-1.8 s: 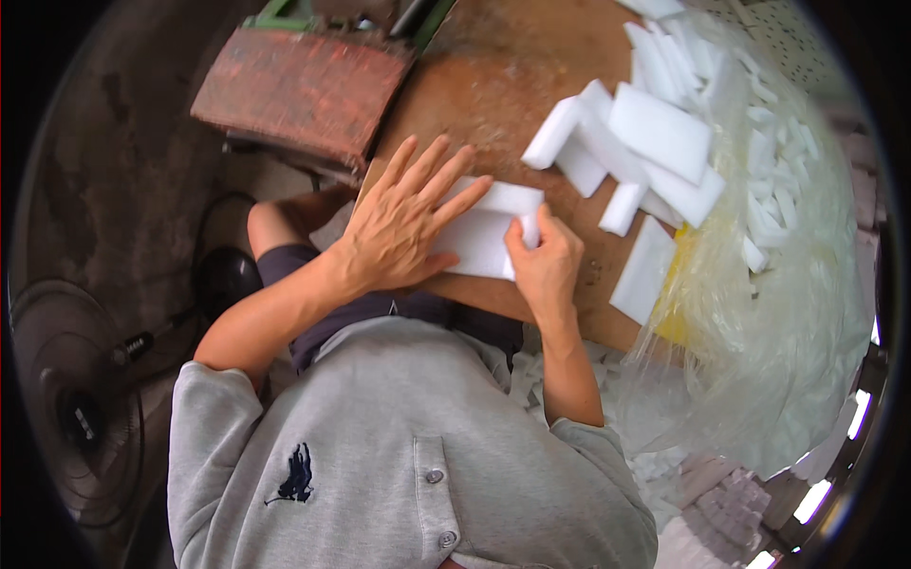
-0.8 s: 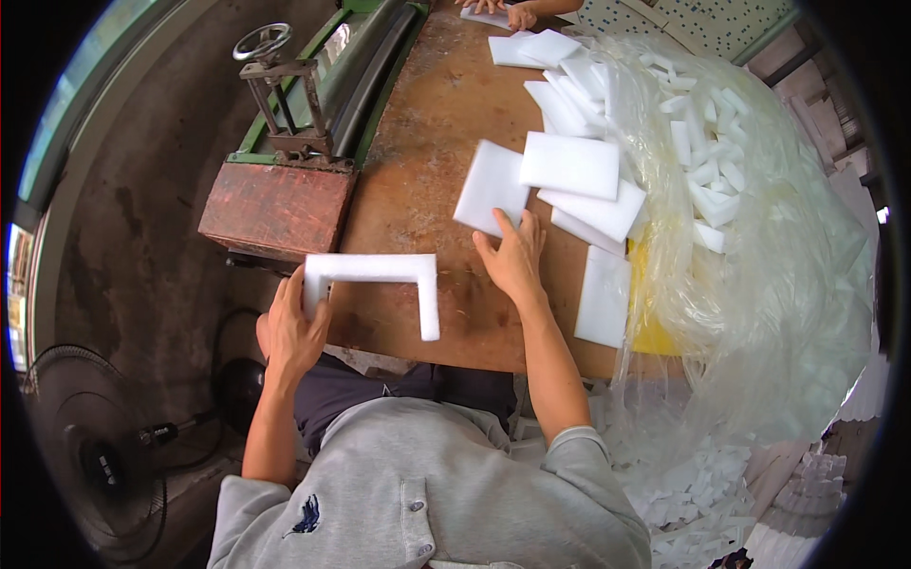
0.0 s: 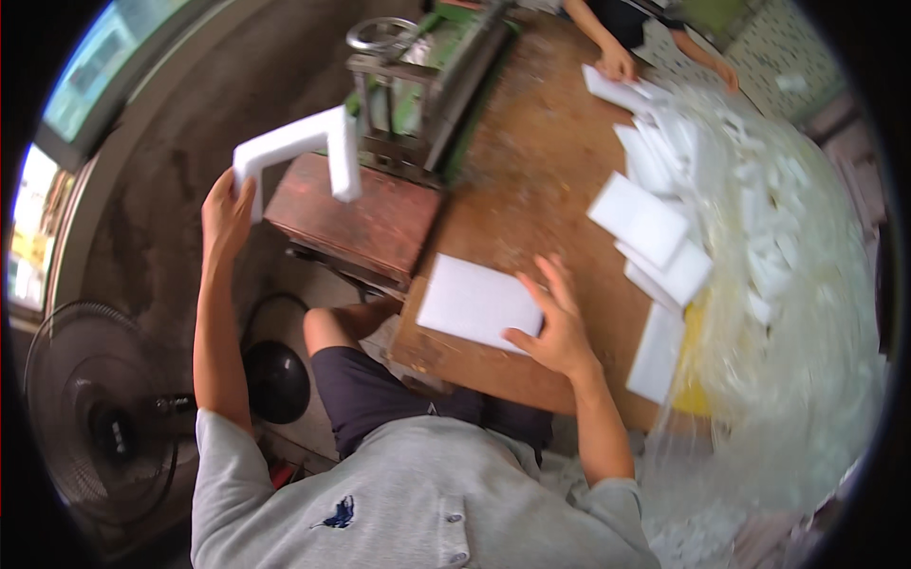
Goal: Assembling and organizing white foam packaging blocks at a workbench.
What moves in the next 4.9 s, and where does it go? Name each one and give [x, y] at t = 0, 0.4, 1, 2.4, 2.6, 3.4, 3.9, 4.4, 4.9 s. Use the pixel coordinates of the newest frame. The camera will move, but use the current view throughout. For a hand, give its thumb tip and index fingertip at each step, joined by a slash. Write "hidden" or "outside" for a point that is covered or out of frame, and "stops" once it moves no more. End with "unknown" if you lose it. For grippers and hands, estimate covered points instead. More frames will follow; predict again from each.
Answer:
U-shaped white foam piece: [292, 137] [337, 87] [474, 122] [486, 263] [492, 263] [498, 276] [599, 299] [805, 507] hidden
flat white foam sheet: [481, 303] [477, 307] [477, 307] [477, 307] [477, 307] [501, 326] [577, 340] [791, 523] hidden
flat white foam sheet: [639, 219] [639, 219] [639, 219] [639, 219] [639, 219] [639, 219] [639, 219] [639, 219] [612, 244]
left hand: [249, 178]/[244, 171] [309, 101]/[302, 96] [374, 106]/[373, 108] [432, 266]/[423, 252] [437, 269]/[428, 253] [490, 353]/[513, 279] [563, 440]/[588, 425] [540, 299]/[551, 241] [585, 268]/[618, 229]
right hand: [500, 333]/[519, 277] [531, 247]/[534, 227] [492, 140]/[506, 150] [524, 306]/[539, 312] [527, 310]/[542, 315] [532, 311]/[543, 318] [609, 341]/[612, 343] [731, 429]/[753, 424] [705, 311]/[716, 301]

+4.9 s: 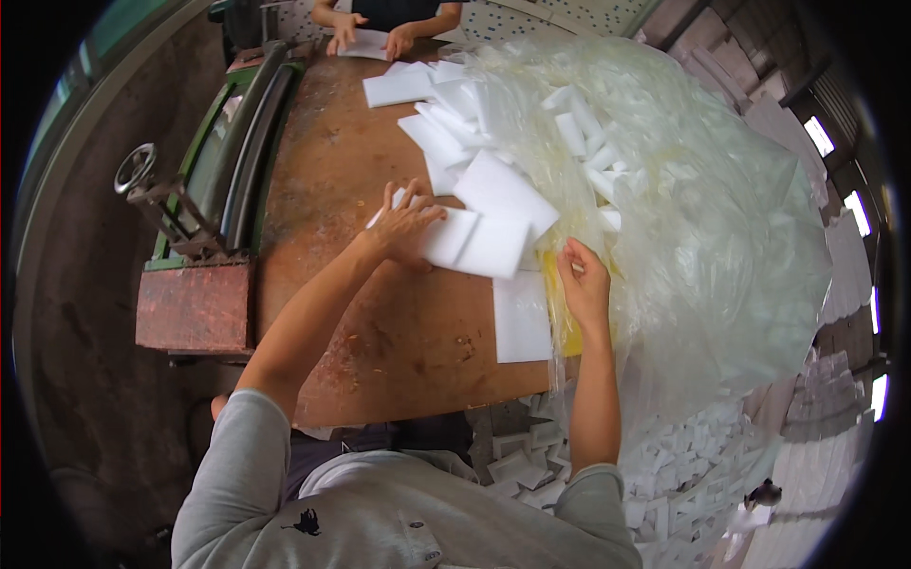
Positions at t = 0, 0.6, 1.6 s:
flat white foam sheet: [431, 233] [352, 295] [343, 317]
left hand: [420, 267]/[438, 215] [376, 344]/[354, 275] [378, 353]/[344, 298]
right hand: [559, 251]/[570, 236] [658, 242]/[674, 225] [708, 234]/[713, 220]

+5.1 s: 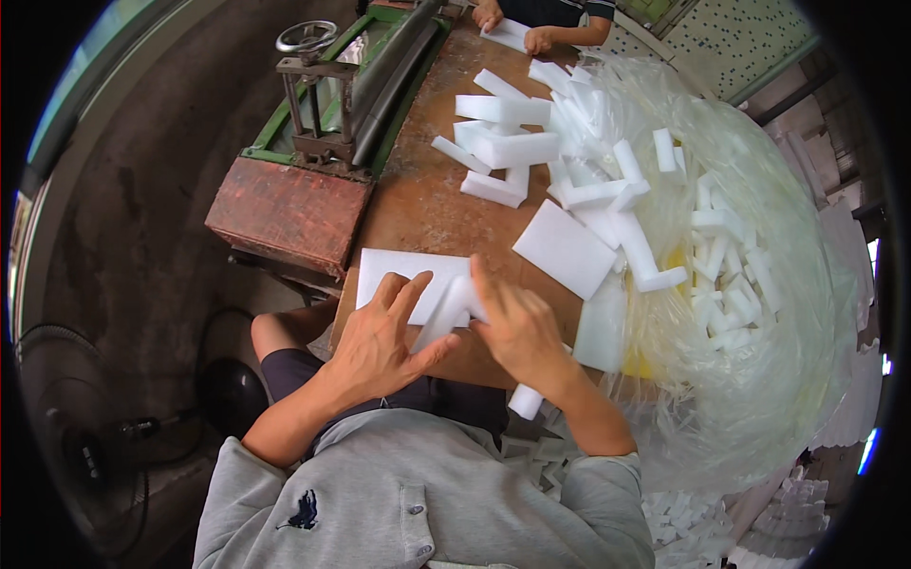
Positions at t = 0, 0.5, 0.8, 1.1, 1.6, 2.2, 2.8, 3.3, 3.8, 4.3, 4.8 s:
flat white foam sheet: [413, 284] [410, 286] [395, 277] [400, 278] [400, 278] [400, 278] [401, 273] [410, 266] [403, 268] [405, 274] [435, 283]
U-shaped white foam piece: [467, 302] [338, 283] [234, 164] [228, 107] [270, 95] [379, 113] [473, 136] [419, 213] [418, 222] [415, 229] [435, 238]
left hand: [449, 343]/[424, 275] [283, 313]/[275, 295] [190, 204]/[185, 202] [194, 136]/[187, 143] [252, 104]/[246, 109] [303, 114]/[307, 107] [421, 325]/[426, 301] [364, 224]/[345, 209] [369, 228]/[353, 223] [368, 233]/[354, 226] [407, 258]/[399, 229]
right hand: [481, 315]/[478, 252] [437, 286]/[442, 237] [401, 302]/[396, 258] [417, 176]/[411, 152] [421, 184]/[422, 164] [387, 129]/[406, 138] [518, 185]/[533, 199] [473, 248]/[490, 254] [462, 254]/[480, 263] [458, 260]/[475, 267] [478, 266]/[491, 271]

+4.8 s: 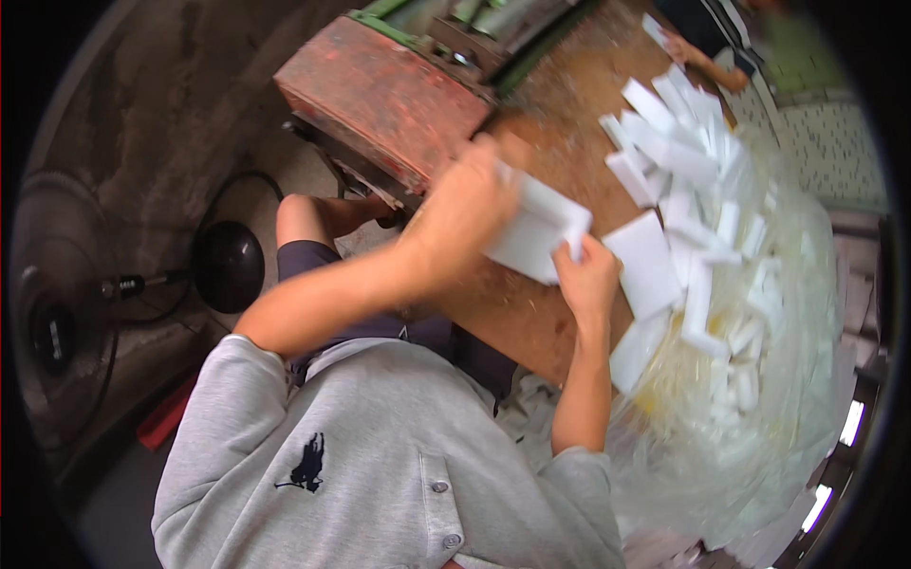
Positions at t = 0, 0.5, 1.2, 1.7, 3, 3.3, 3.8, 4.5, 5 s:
flat white foam sheet: [522, 245] [523, 249] [568, 281] [572, 288] hidden hidden hidden hidden hidden
U-shaped white foam piece: [541, 198] [546, 221] [589, 278] [592, 287] hidden hidden hidden hidden hidden
flat white foam sheet: [643, 265] [643, 265] [643, 265] [643, 265] [643, 265] [649, 263] [639, 306] [540, 252] [502, 240]
U-shaped white foam piece: [673, 152] [673, 152] [673, 152] [673, 152] [706, 161] [758, 147] [566, 171] [415, 202] outside
left hand: [508, 207]/[514, 172] [564, 308]/[596, 277] [551, 257]/[582, 276] [552, 330]/[582, 349] [689, 164]/[700, 122] [766, 163]/[758, 122] [644, 201]/[624, 171] [342, 216]/[330, 184] [266, 10]/[257, 5]
right hand: [565, 244]/[574, 254] [599, 301]/[613, 291] [560, 304]/[604, 273] [565, 327]/[613, 289] [614, 289]/[662, 272] [627, 297]/[656, 280] [632, 344]/[630, 336] [572, 272]/[584, 244] [612, 212]/[628, 188]

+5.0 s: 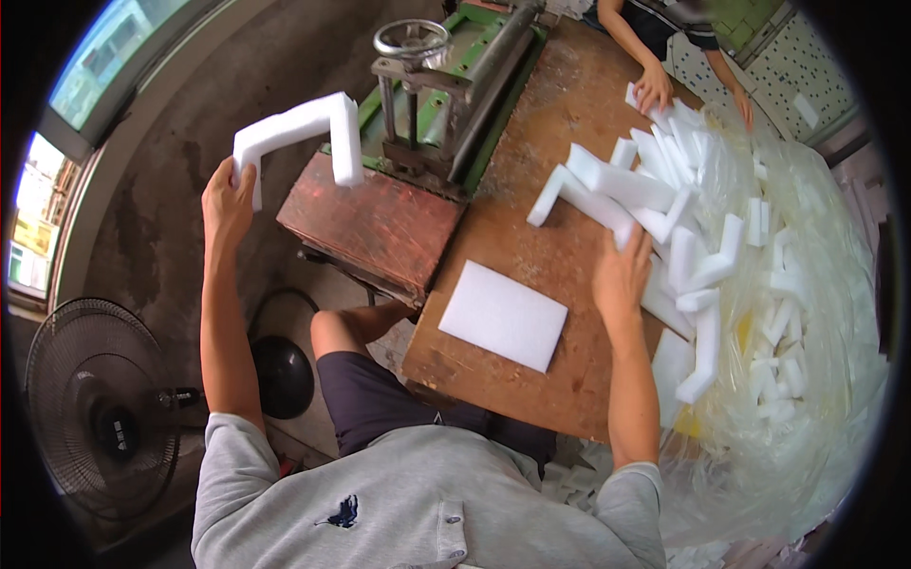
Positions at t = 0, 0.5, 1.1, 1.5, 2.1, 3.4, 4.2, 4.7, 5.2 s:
flat white foam sheet: [503, 316] [503, 316] [503, 316] [503, 316] [503, 316] [502, 323] [535, 345] outside hidden
U-shaped white foam piece: [293, 122] [359, 85] [457, 117] [557, 140] [525, 282] [516, 283] [550, 305] hidden hidden
flat white foam sheet: [672, 373] [672, 373] [672, 373] [672, 373] [672, 373] [672, 373] [672, 373] [672, 373] [650, 370]
left hand: [251, 164]/[243, 157] [329, 97]/[322, 97] [398, 105]/[395, 113] [358, 135]/[366, 133] [467, 280]/[463, 255] [463, 284]/[458, 270] [518, 350]/[544, 293] [573, 292]/[579, 260] [660, 308]/[663, 288]
right hand: [602, 257]/[610, 229] [564, 258]/[578, 225] [481, 137]/[499, 155] [597, 170]/[612, 177] [563, 305]/[575, 317] [555, 309]/[571, 316] [570, 320]/[581, 324] [706, 527]/[717, 503] [624, 387]/[649, 391]

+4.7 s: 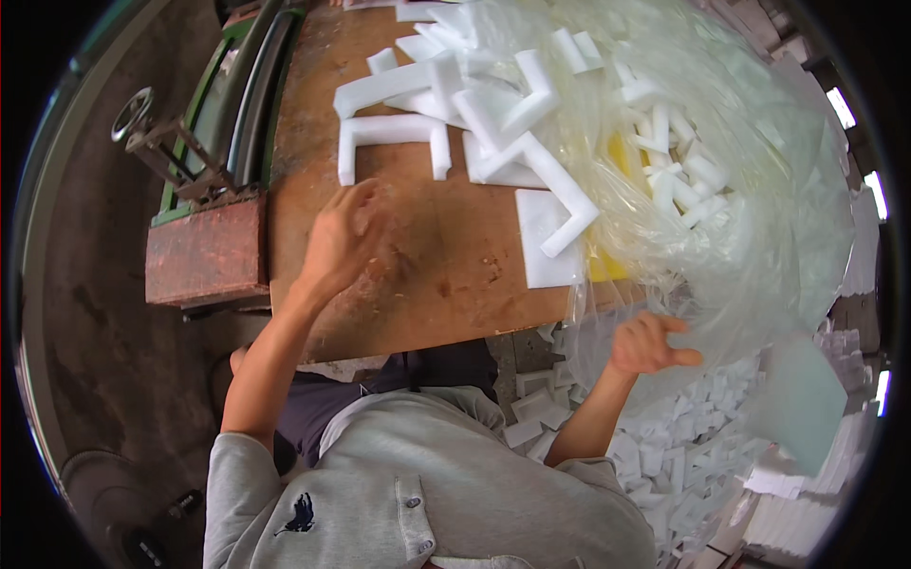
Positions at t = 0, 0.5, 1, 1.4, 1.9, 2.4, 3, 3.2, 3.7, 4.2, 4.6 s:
flat white foam sheet: [549, 239] [532, 239] [387, 288] [335, 275] [339, 278] stops
U-shaped white foam piece: [557, 175] [557, 172] [397, 246] [133, 232] [158, 158] [195, 147] [290, 98] [329, 181] [316, 239] stops
left hand: [381, 211]/[373, 180] [500, 177]/[491, 156] [330, 286]/[322, 266] [126, 292]/[121, 282] [148, 183]/[147, 184] [183, 171]/[182, 178] [152, 186]/[153, 180] [227, 232]/[219, 219] [283, 267]/[273, 252] [280, 269]/[271, 257] [285, 267]/[277, 264]
right hand: [689, 364]/[681, 335] [516, 269]/[546, 259] [397, 323]/[400, 291] [362, 298]/[357, 262] [298, 180]/[306, 165] [255, 125]/[288, 126] [345, 92]/[365, 83] [388, 192]/[406, 188] [380, 240]/[400, 238] stops

